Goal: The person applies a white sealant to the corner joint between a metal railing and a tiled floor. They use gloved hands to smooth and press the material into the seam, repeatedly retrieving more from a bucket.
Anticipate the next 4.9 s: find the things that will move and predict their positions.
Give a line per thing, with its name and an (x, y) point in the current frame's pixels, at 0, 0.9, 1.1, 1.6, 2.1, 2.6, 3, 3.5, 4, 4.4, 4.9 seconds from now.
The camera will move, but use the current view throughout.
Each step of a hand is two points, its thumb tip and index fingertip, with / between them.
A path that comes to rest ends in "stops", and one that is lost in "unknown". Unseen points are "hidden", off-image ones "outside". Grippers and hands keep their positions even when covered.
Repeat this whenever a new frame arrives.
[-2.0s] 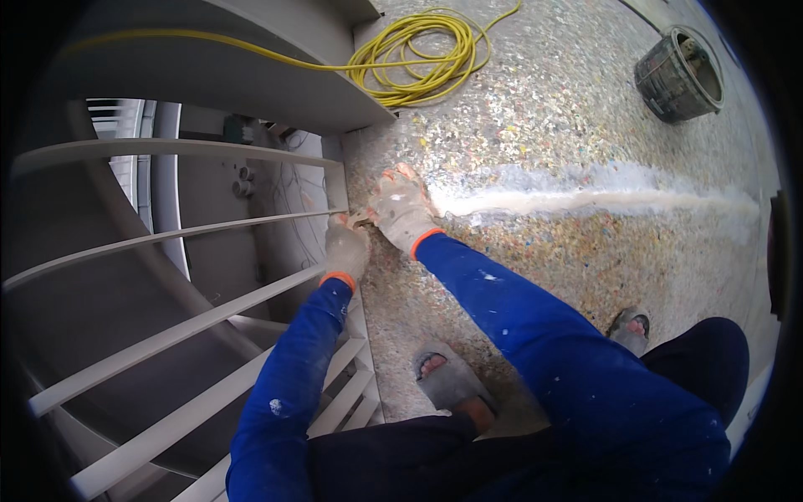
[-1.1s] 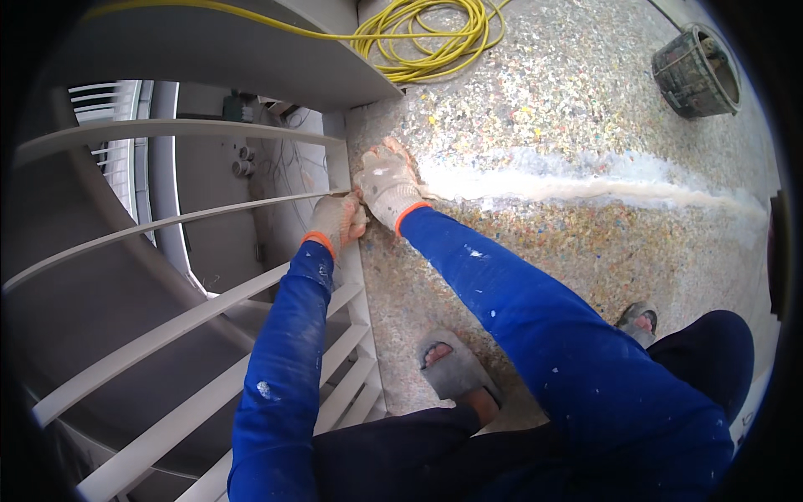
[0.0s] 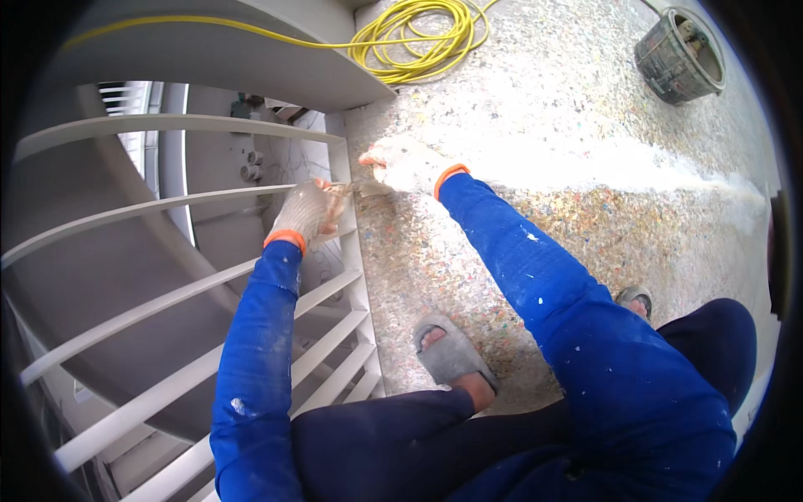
lump of white sealant putty: hidden hidden hidden (366, 167) (479, 133) (367, 274) (406, 394) (411, 400) (409, 394) stops
left hand: (338, 210)/(331, 202) (344, 200)/(337, 197) (340, 199)/(332, 196) (372, 163)/(371, 152) (399, 52)/(429, 77) (338, 248)/(357, 224) (383, 392)/(397, 368) (388, 403)/(401, 378) (387, 394)/(399, 370) stops
right hand: (374, 170)/(363, 164) (360, 188)/(362, 185) (367, 188)/(365, 184) (382, 123)/(359, 128) (478, 116)/(462, 101) (366, 275)/(345, 244) (382, 203)/(367, 171) (366, 215)/(356, 178) (362, 204)/(360, 163) (384, 207)/(376, 165) (390, 218)/(380, 177)

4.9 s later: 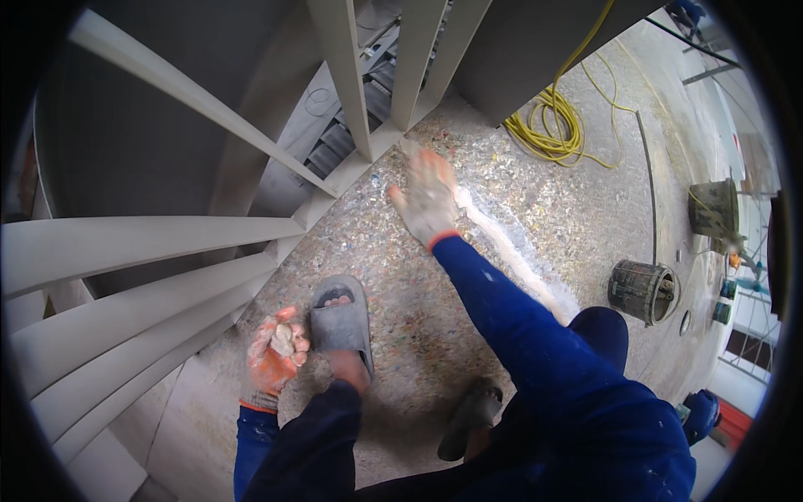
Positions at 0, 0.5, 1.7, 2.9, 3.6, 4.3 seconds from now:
lump of white sealant putty: (282, 340) (283, 332) (288, 316) (311, 295) (313, 283) (310, 312)
left hand: (262, 324)/(286, 310) (266, 317)/(289, 302) (270, 296)/(293, 286) (290, 262)/(327, 275) (295, 253)/(322, 269) (287, 286)/(319, 292)
right hand: (397, 185)/(423, 153) (405, 187)/(427, 157) (435, 222)/(472, 206) (472, 251)/(501, 240) (515, 274)/(540, 276) (402, 198)/(417, 168)

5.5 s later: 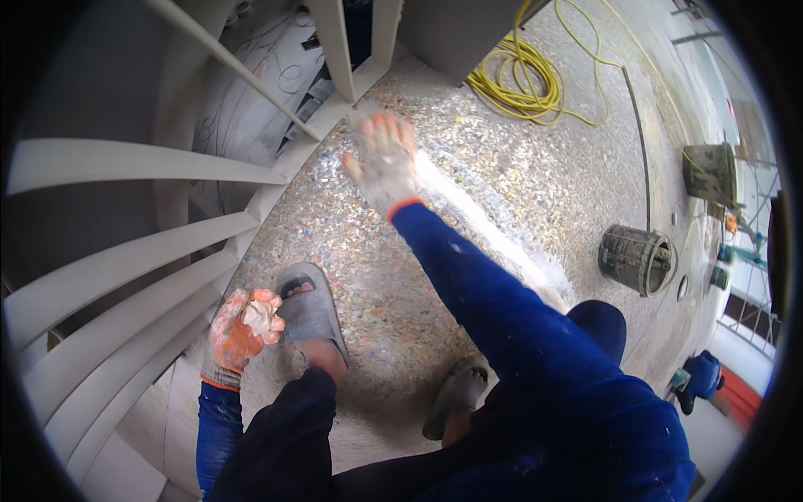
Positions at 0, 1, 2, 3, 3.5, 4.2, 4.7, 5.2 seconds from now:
lump of white sealant putty: (258, 316) (409, 208) hidden hidden hidden hidden hidden (651, 225)
left hand: (232, 297)/(263, 298) (395, 143)/(430, 169) (760, 305)/(734, 270) (681, 248)/(669, 252) (670, 247)/(676, 259) (681, 237)/(686, 255) (648, 223)/(658, 221) (653, 234)/(656, 222)
right hand: (355, 157)/(378, 121) (476, 200)/(482, 167) (631, 251)/(629, 247) (657, 272)/(654, 266) (686, 258)/(682, 254) (684, 243)/(687, 243) (710, 239)/(703, 233) (646, 226)/(643, 219)

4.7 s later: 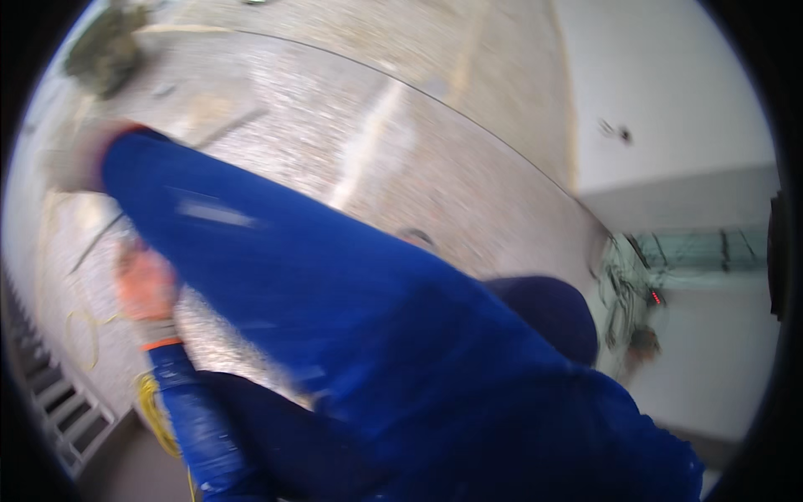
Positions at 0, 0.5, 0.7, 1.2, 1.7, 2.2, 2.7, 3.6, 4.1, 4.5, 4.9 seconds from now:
lump of white sealant putty: hidden (162, 266) (144, 284) (158, 260) hidden hidden hidden hidden (123, 338) (128, 415) (159, 475)
left hand: (164, 255)/(152, 239) (167, 256)/(155, 248) (128, 278)/(133, 265) (133, 258)/(147, 245) (145, 241)/(160, 200) (151, 229)/(154, 201) (151, 226)/(161, 191) (120, 288)/(134, 264) (111, 333)/(111, 325) (118, 412)/(122, 409) (155, 475)/(155, 470)
right hand: (97, 205)/(105, 192) (170, 236)/(168, 225) (190, 244)/(198, 242) (163, 259)/(172, 257) (155, 247)/(160, 221) (176, 246)/(167, 212) (165, 228)/(154, 201) (93, 222)/(93, 191) (23, 284)/(19, 254) (90, 297)/(92, 274) (161, 390)/(141, 381)

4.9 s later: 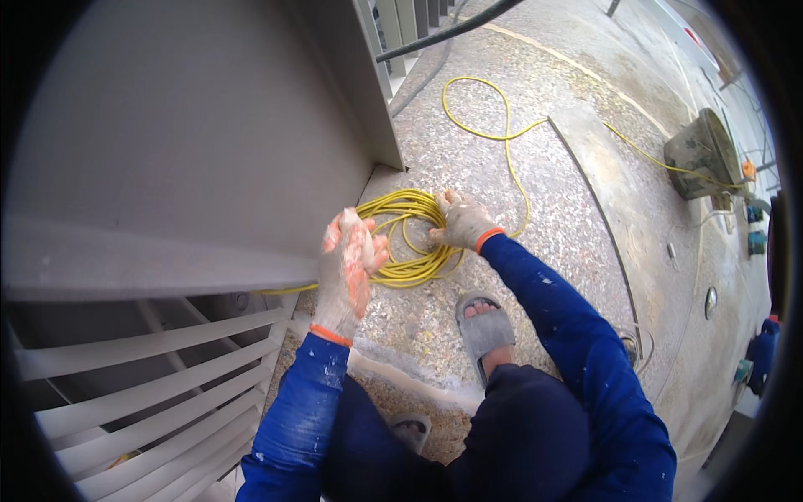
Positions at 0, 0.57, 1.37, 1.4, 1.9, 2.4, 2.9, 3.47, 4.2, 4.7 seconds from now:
coiled yellow cable: (406, 238) (489, 246) (518, 241) stops
lump of white sealant putty: (350, 225) (428, 236) (407, 207) (408, 207) (413, 177) (423, 186) (428, 184) (397, 177) hidden hidden
left hand: (357, 226)/(354, 215) (427, 237)/(428, 228) (412, 209)/(411, 205) (413, 208)/(411, 204) (412, 178)/(407, 176) (421, 173)/(421, 164) (429, 182)/(427, 174) (403, 177)/(409, 170) stops
right hand: (436, 232)/(440, 195) (529, 222)/(527, 213) (415, 206)/(399, 204) (414, 205)/(401, 202) (418, 166)/(413, 167) (417, 171)/(416, 178) (428, 171)/(420, 167) (379, 156)/(375, 154) (370, 160)/(368, 161) (372, 158)/(368, 154)

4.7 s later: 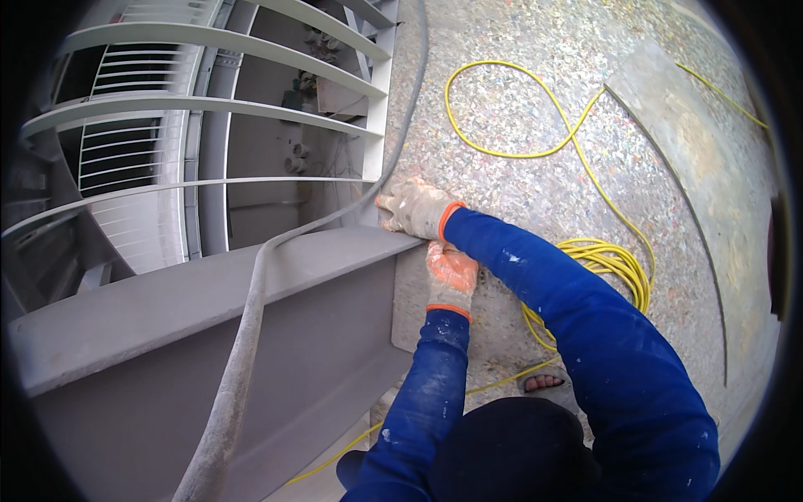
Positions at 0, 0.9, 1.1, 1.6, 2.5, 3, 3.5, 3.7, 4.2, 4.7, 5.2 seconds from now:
right hand: (393, 223)/(390, 214) (397, 223)/(387, 215) (401, 229)/(387, 215) (402, 224)/(397, 216) (424, 226)/(417, 222) (423, 222)/(406, 219) (417, 228)/(401, 225) (419, 229)/(403, 227) (431, 231)/(408, 230) (418, 232)/(405, 224) (428, 229)/(408, 224)

